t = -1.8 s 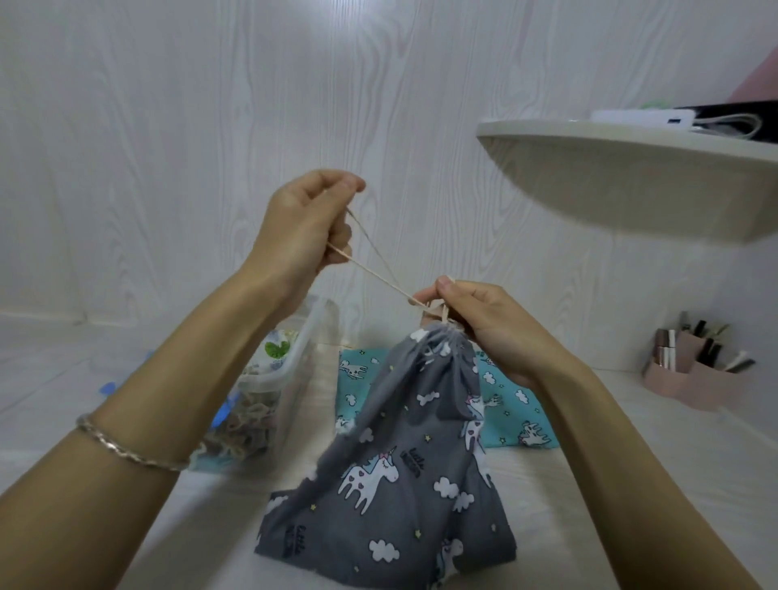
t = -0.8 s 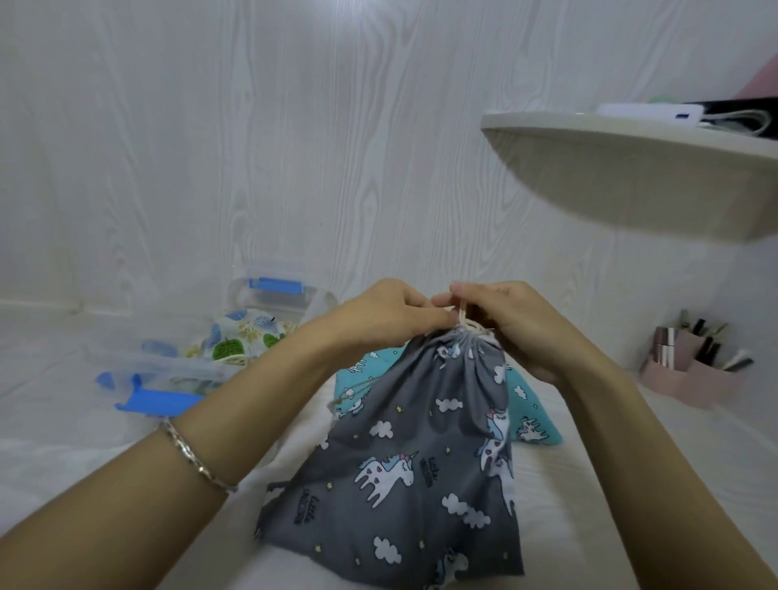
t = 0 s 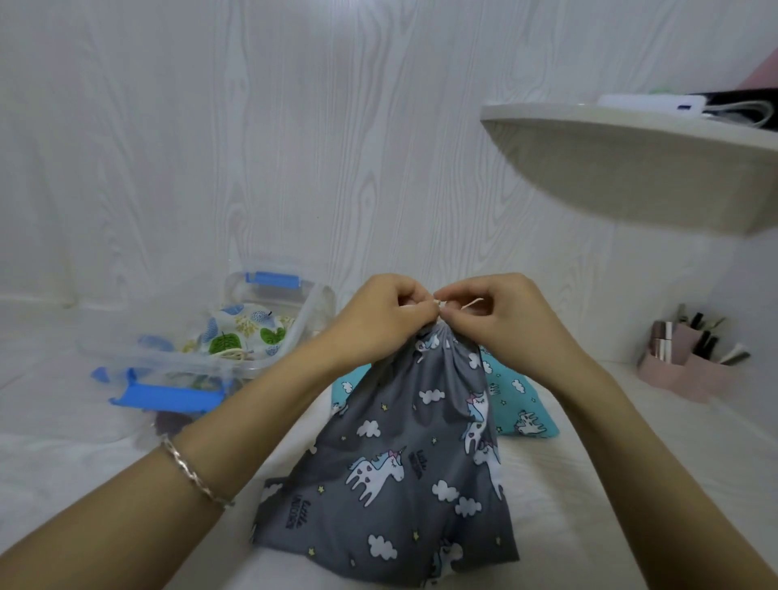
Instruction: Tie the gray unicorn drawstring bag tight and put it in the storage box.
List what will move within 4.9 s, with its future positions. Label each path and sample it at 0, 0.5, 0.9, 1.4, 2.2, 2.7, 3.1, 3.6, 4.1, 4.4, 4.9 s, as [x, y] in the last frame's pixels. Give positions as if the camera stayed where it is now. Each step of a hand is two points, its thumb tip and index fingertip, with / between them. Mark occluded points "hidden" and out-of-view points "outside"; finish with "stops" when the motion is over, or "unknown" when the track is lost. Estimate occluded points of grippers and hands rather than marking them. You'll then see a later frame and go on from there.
gray unicorn drawstring bag: [407, 462] [407, 461] [406, 462] [405, 455] [403, 476] [403, 477] [404, 479] [403, 477] [402, 480] [405, 482] [407, 485]
left hand: [435, 305]/[437, 320] [440, 306]/[431, 320] [432, 304]/[430, 325] [415, 305]/[421, 319] [415, 314]/[416, 316] [432, 328]/[433, 312] [422, 324]/[419, 311] [415, 310]/[407, 300] [423, 334]/[421, 314] [423, 341]/[421, 320] [420, 340]/[409, 328]
right hand: [447, 310]/[433, 301] [443, 313]/[413, 314] [434, 305]/[440, 305] [474, 303]/[480, 311] [423, 342]/[418, 352] [421, 348]/[409, 342] [424, 331]/[416, 344] [426, 337]/[408, 345] [419, 345]/[399, 349] [417, 349]/[423, 350] [412, 339]/[407, 347]

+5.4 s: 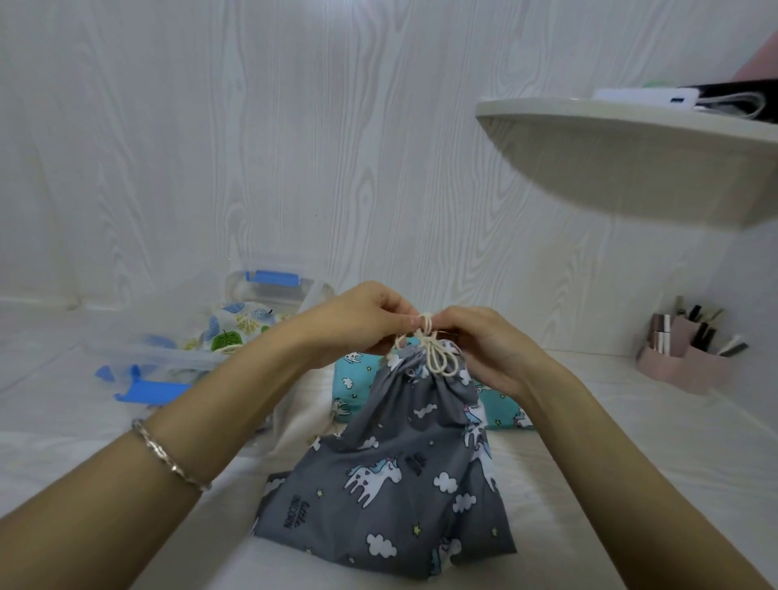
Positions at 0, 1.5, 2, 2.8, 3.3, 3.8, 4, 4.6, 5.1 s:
gray unicorn drawstring bag: [404, 472] [419, 440] [401, 377] [253, 103] [238, 231] [239, 297] [242, 309] [236, 313] [252, 341]
left hand: [420, 322]/[421, 337] [421, 271]/[449, 365] [413, 204]/[457, 292] [207, 120]/[292, 172] [252, 210]/[291, 238] [219, 332]/[236, 340] [220, 374]/[221, 382] [229, 380]/[232, 380] unknown
right hand: [418, 330]/[411, 329] [428, 314]/[426, 303] [433, 246]/[428, 233] [271, 21]/[255, 6] [255, 212]/[241, 204] [264, 244]/[259, 256] [299, 282]/[302, 290] [278, 294]/[280, 288] [251, 344]/[220, 314]

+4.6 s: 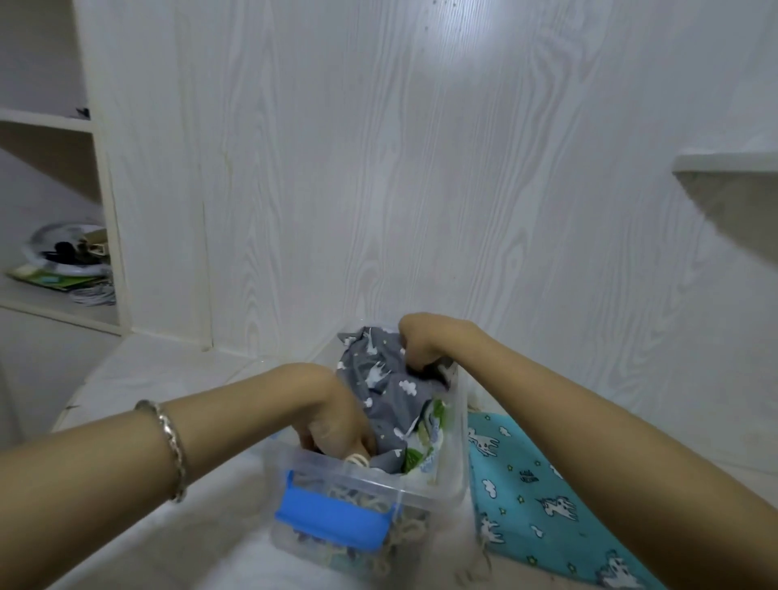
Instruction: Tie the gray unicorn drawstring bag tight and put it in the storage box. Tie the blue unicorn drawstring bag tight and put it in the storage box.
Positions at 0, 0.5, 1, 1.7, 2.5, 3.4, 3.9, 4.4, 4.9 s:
gray unicorn drawstring bag: [383, 395] [391, 425] [386, 415] [405, 416] stops
blue unicorn drawstring bag: [541, 501] [541, 501] [541, 501] [541, 501] [719, 539] outside outside outside outside
right hand: [413, 365]/[417, 360] [383, 422]/[348, 380] [414, 439]/[387, 390] [555, 505]/[545, 524] [677, 444]/[650, 468] [755, 474]/[713, 478] [653, 476]/[647, 519] [694, 461]/[650, 486] [678, 505]/[623, 492]

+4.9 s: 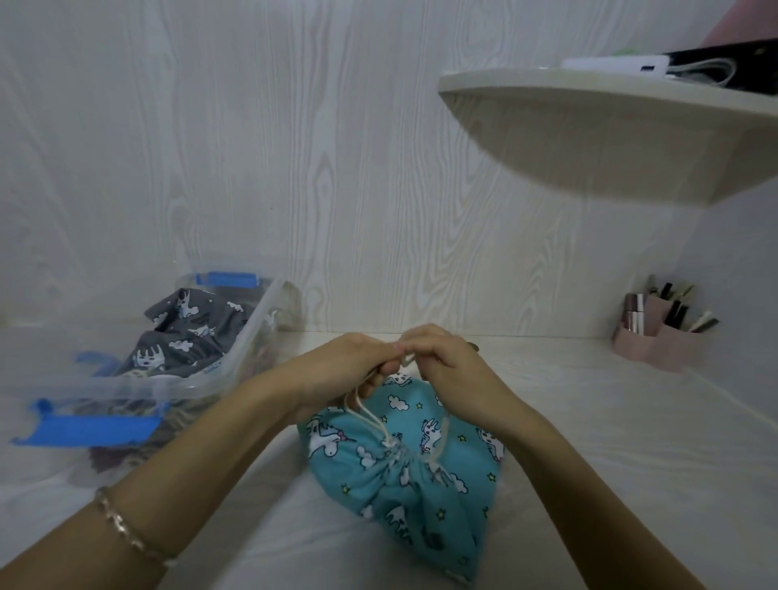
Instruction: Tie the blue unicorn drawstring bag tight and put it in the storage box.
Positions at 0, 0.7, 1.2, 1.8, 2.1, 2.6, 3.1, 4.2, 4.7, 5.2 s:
blue unicorn drawstring bag: [407, 472] [405, 473] [403, 479] [402, 472] [401, 474] [407, 478] [405, 488] [425, 485] [425, 485] [420, 462]
left hand: [405, 345]/[390, 376] [385, 316]/[369, 354] [380, 310]/[370, 350] [340, 309]/[348, 359] [319, 282]/[304, 322] [401, 283]/[399, 307] [408, 349]/[412, 364] [436, 401]/[426, 423] [420, 380]/[412, 393] [416, 373]/[415, 387]
right hand: [424, 358]/[383, 357] [394, 390]/[367, 384] [369, 399]/[367, 410] [498, 304]/[441, 319] [510, 341]/[499, 394] [404, 406]/[375, 377] [409, 351]/[392, 394] [418, 360]/[405, 376] [413, 411]/[445, 396] [428, 373]/[414, 350]

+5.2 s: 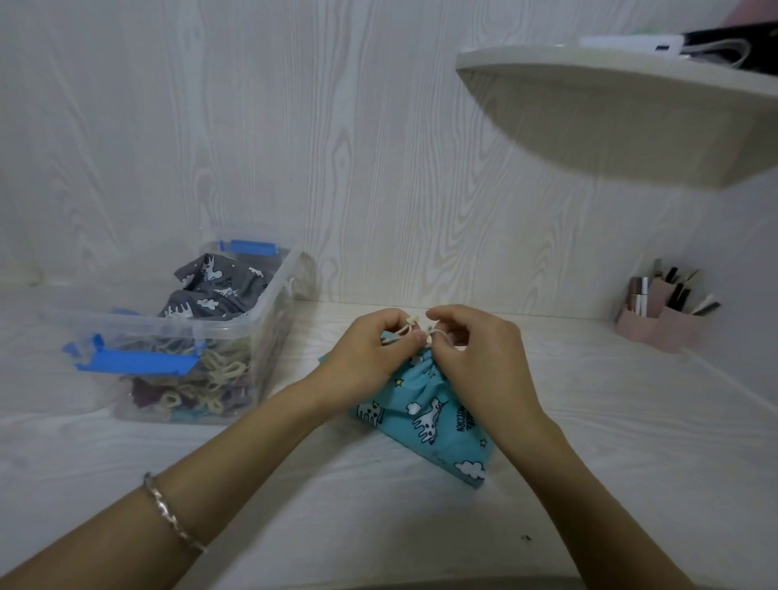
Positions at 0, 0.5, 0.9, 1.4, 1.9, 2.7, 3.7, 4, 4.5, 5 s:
blue unicorn drawstring bag: [425, 411] [435, 414] [429, 419] [426, 410] [423, 429] [414, 430] [416, 428] [417, 427] [420, 430] [420, 412]
left hand: [425, 330]/[424, 344] [433, 324]/[430, 336] [427, 322]/[426, 337] [376, 307]/[384, 333] [415, 357]/[408, 368] [424, 357]/[420, 330] [421, 365]/[417, 362] [410, 357]/[408, 369] [420, 352]/[414, 371] [390, 350]/[378, 373]
right hand: [436, 330]/[424, 310] [441, 337]/[454, 323] [432, 330]/[430, 346] [458, 356]/[460, 388] [412, 362]/[407, 383] [399, 374]/[397, 391] [414, 372]/[389, 375] [403, 365]/[414, 363] [409, 359]/[414, 363] [465, 360]/[470, 370]

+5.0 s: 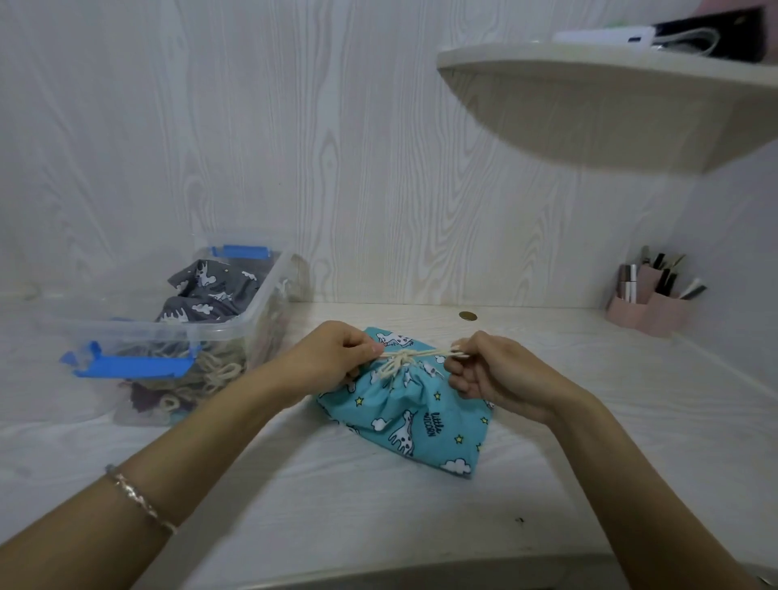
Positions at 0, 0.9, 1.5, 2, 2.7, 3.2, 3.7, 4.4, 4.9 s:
blue unicorn drawstring bag: [413, 404] [417, 327] [317, 172] [266, 152] [168, 284] [204, 298] [208, 293] [223, 304] [211, 297]
left hand: [382, 346]/[371, 368] [368, 238]/[416, 349] [264, 68]/[278, 76] [194, 24]/[192, 38] [133, 221]/[104, 241] [153, 322]/[182, 312] [212, 318]/[234, 305] unknown
right hand: [455, 351]/[460, 361] [377, 270]/[386, 241] [357, 160]/[368, 124] [276, 201]/[308, 157] [247, 272]/[243, 281] [249, 276]/[236, 257] [239, 309]/[190, 262] [228, 328]/[181, 279] [205, 315]/[188, 270]

